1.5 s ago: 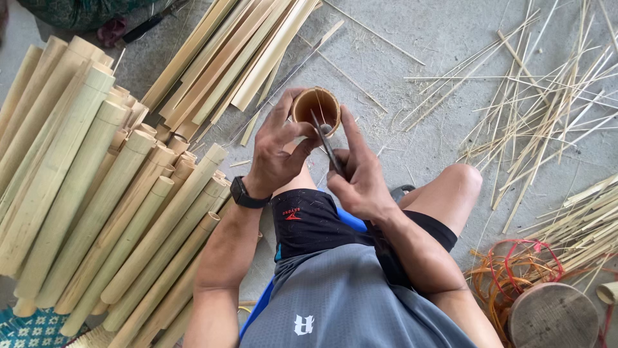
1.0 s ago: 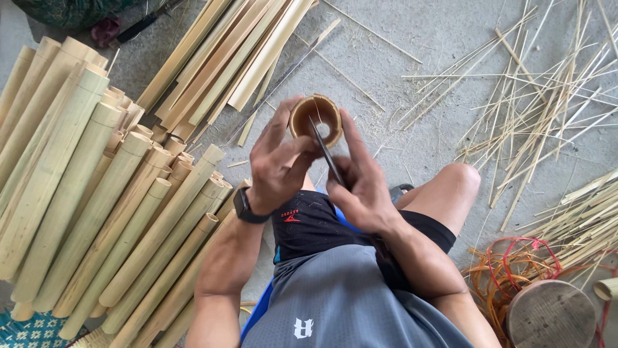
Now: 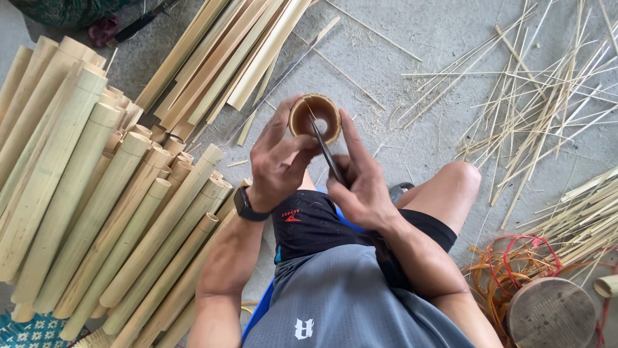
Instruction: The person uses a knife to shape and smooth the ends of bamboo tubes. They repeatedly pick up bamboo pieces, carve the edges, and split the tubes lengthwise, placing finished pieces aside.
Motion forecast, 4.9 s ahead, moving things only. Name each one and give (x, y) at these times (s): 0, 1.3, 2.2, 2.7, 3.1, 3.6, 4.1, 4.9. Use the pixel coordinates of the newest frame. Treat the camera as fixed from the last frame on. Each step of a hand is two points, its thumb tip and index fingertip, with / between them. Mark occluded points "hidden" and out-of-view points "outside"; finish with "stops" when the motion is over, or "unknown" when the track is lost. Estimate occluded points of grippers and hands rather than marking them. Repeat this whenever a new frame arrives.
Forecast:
long knife with black handle: (346, 186) (376, 141) (390, 176) (356, 186) (347, 188) (345, 179) (349, 188) (344, 180)
tan bamboo tube / half-tube: (315, 120) (311, 189) (294, 159) (308, 125) (309, 128) (307, 126) (316, 130) (311, 121)
orange-tan bamboo half-tube: hidden (341, 51) (242, 76) stops
left hand: (323, 146)/(315, 137) (333, 251)/(325, 238) (313, 180)/(305, 175) (322, 147)/(319, 137) (318, 146)/(319, 136) (320, 146)/(312, 135) (325, 149)/(325, 137) (318, 143)/(316, 138)
right hand: (338, 183)/(351, 111) (346, 86)/(345, 80) (363, 112)/(333, 104) (344, 181)/(336, 130) (336, 181)/(333, 128) (332, 169)/(326, 123) (338, 182)/(343, 122) (333, 176)/(333, 116)

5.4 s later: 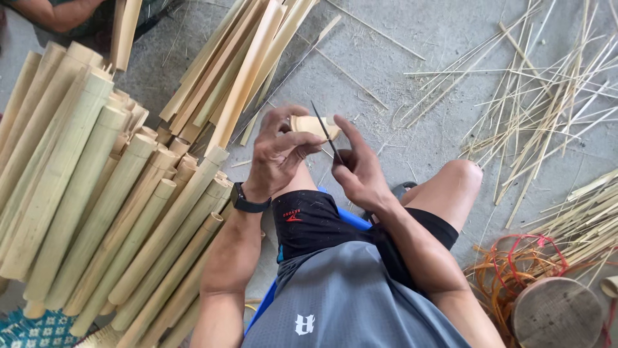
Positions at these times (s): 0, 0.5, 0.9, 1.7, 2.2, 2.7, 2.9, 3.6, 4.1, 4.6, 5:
long knife with black handle: (348, 174) (350, 184) (350, 193) (355, 177) (348, 183) (348, 185) (349, 185) (353, 187) (350, 184) (346, 186) (349, 178)
tan bamboo tube / half-tube: (314, 129) (326, 132) (325, 140) (332, 138) (332, 134) (332, 134) (331, 133) (340, 138) (336, 131) (334, 135) (332, 128)
left hand: (320, 149)/(319, 138) (326, 151)/(330, 138) (327, 160)/(327, 153) (328, 155)/(328, 145) (328, 156)/(330, 144) (328, 156)/(331, 143) (328, 158)/(329, 142) (330, 154)/(328, 144) (322, 150)/(331, 137) (324, 154)/(327, 141) (322, 149)/(321, 141)
right hand: (339, 171)/(339, 117) (342, 181)/(354, 116) (339, 185)/(348, 120) (346, 172)/(353, 121) (342, 179)/(363, 111) (340, 181)/(357, 116) (340, 184)/(354, 115) (329, 141)/(331, 113) (340, 179)/(363, 108) (345, 187)/(358, 124) (344, 178)/(352, 122)

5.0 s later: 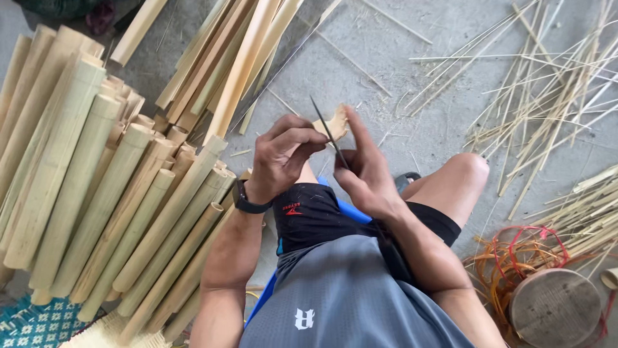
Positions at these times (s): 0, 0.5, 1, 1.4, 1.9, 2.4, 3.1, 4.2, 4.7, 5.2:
long knife with black handle: (350, 176) (346, 187) (346, 177) (351, 186) (350, 186) (348, 175) (350, 188) (347, 192) (348, 193) (350, 180)
tan bamboo tube / half-tube: (332, 126) (331, 131) (330, 128) (338, 128) (337, 130) (336, 125) (339, 128) (330, 120) (330, 119) (330, 111)
left hand: (321, 148)/(320, 140) (325, 156)/(324, 145) (323, 149)/(319, 144) (330, 154)/(331, 143) (331, 151)/(331, 140) (327, 150)/(323, 145) (332, 154)/(332, 142) (323, 149)/(324, 142) (323, 148)/(325, 138) (324, 139)/(313, 130)
right hand: (344, 176)/(353, 119) (340, 188)/(358, 112) (337, 169)/(346, 114) (342, 183)/(365, 110) (341, 184)/(359, 108) (342, 170)/(349, 115) (344, 187)/(363, 114) (345, 191)/(355, 116) (344, 192)/(356, 117) (341, 183)/(351, 111)

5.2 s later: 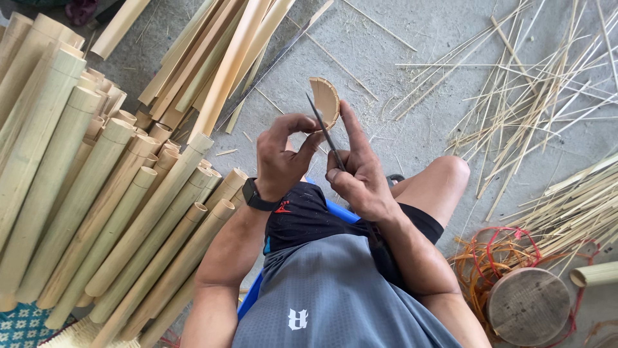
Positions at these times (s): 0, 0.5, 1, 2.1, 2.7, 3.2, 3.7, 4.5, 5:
long knife with black handle: (346, 174) (339, 177) (342, 174) (419, 201) (386, 187) (385, 181) (373, 189) (381, 175) (404, 193)
tan bamboo tube / half-tube: (326, 103) (323, 104) (322, 102) hidden hidden hidden hidden (148, 34) (148, 34)
pale bamboo tube with blackened interior: (149, 215) (149, 215) (149, 215) (149, 215) (149, 215) (162, 209) (190, 43) (336, 96) (315, 73)
right hand: (337, 177)/(347, 104) (337, 177)/(350, 105) (335, 170)/(347, 104) (411, 162)/(425, 102) (366, 162)/(369, 132) (368, 163)/(369, 137) (356, 170)/(355, 142) (363, 165)/(383, 91) (384, 155)/(393, 99)

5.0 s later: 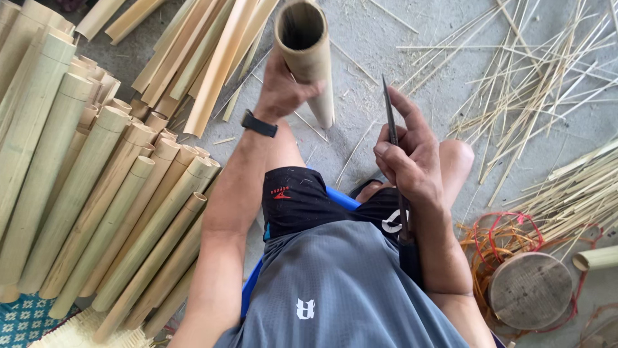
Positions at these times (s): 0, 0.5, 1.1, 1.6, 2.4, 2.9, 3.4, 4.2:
long knife with black handle: (400, 189) (417, 196) (483, 234) (516, 253) (391, 179) (359, 159) (349, 159) (364, 196)
pale bamboo tube with blackened interior: (309, 63) (241, 57) (354, 107) (425, 140) (355, 77) (325, 73) (322, 66) (365, 55)
left hand: (326, 84)/(312, 35) (235, 49)/(212, 29) (195, 50)/(219, 46) (289, 84)/(303, 86) (346, 70)/(343, 48) (330, 77)/(320, 60) (323, 76)/(326, 59) (364, 94)/(383, 67)
right hand: (380, 149)/(390, 91) (407, 141)/(409, 116) (523, 153)/(513, 161) (552, 179)/(550, 174) (375, 155)/(384, 98) (346, 150)/(349, 86) (339, 148)/(343, 82) (335, 121)/(342, 110)

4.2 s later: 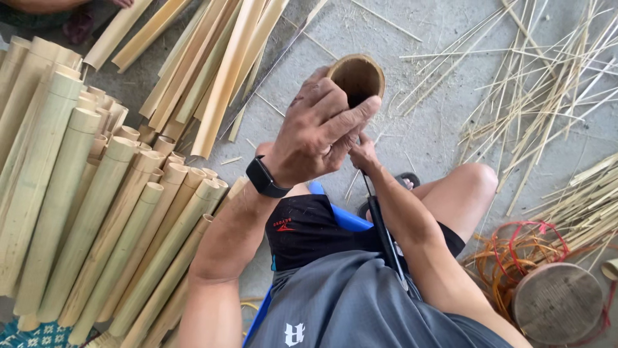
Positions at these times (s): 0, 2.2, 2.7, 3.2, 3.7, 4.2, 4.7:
long knife with black handle: (375, 208) (397, 200) (448, 206) (470, 207) (487, 177) (484, 181) (446, 153)
pale bamboo tube with blackened interior: (355, 89) (369, 118) (483, 118) (476, 138) (468, 118) (451, 147) (387, 158)
bamboo half-tube with blackened interior: hidden hidden (364, 125) (448, 100) stops
left hand: (361, 121)/(377, 96) (414, 86)/(430, 53) (313, 153)/(321, 144) (375, 194)/(369, 154) (385, 179)/(375, 163) (376, 223)/(374, 186) (332, 259)/(346, 241)
right hand: (340, 135)/(346, 123) (371, 129)/(370, 126) (448, 147)/(444, 125) (467, 139)/(474, 139) (509, 101)/(518, 110) (508, 116)/(517, 128) (452, 64)/(451, 71)

